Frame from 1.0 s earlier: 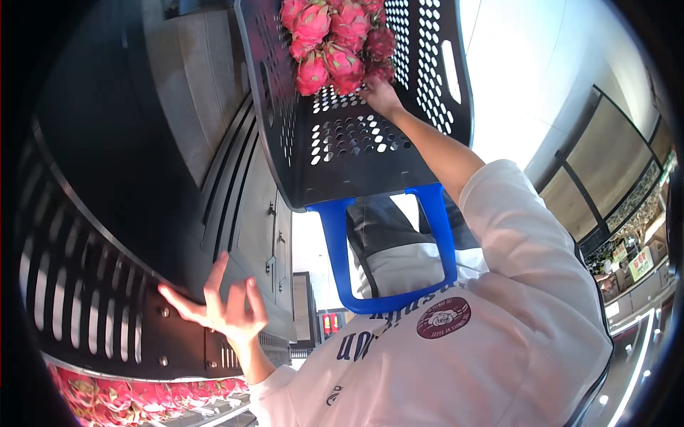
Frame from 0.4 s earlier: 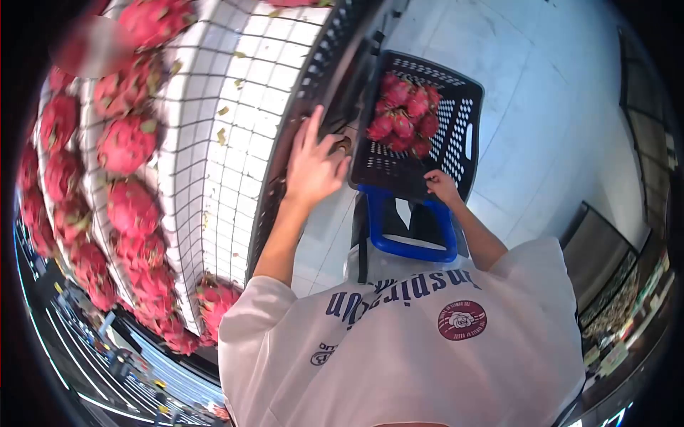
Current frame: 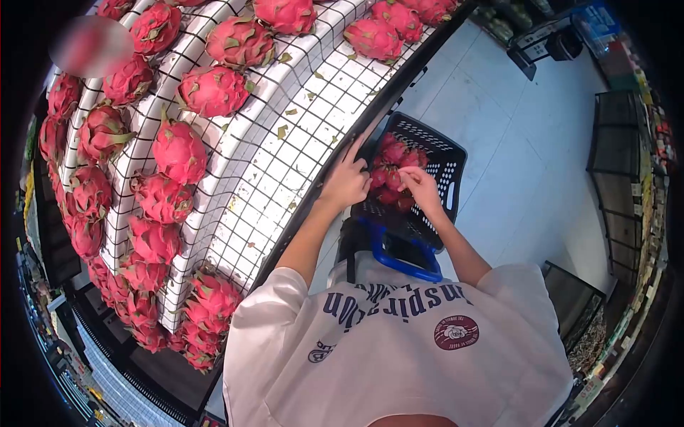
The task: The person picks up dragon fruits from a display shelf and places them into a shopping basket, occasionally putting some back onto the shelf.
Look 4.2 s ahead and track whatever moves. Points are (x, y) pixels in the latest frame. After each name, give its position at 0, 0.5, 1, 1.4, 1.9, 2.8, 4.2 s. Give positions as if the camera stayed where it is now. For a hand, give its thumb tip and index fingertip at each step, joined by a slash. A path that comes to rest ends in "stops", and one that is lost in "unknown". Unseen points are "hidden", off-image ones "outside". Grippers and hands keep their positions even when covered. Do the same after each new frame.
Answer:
pink dragon fruit: (373, 38) (373, 38) (367, 40) (366, 40) (363, 42) (465, 142) (414, 186)
left hand: (369, 181)/(364, 181) (367, 182)/(361, 182) (367, 183)/(359, 181) (365, 183)/(358, 182) (367, 181)/(360, 181) (369, 179)/(363, 178) (359, 182)/(348, 186)
right hand: (401, 175)/(398, 172) (371, 56)/(378, 25) (362, 59)/(374, 19) (358, 59)/(374, 19) (360, 59)/(371, 23) (460, 139)/(476, 143) (408, 189)/(418, 189)

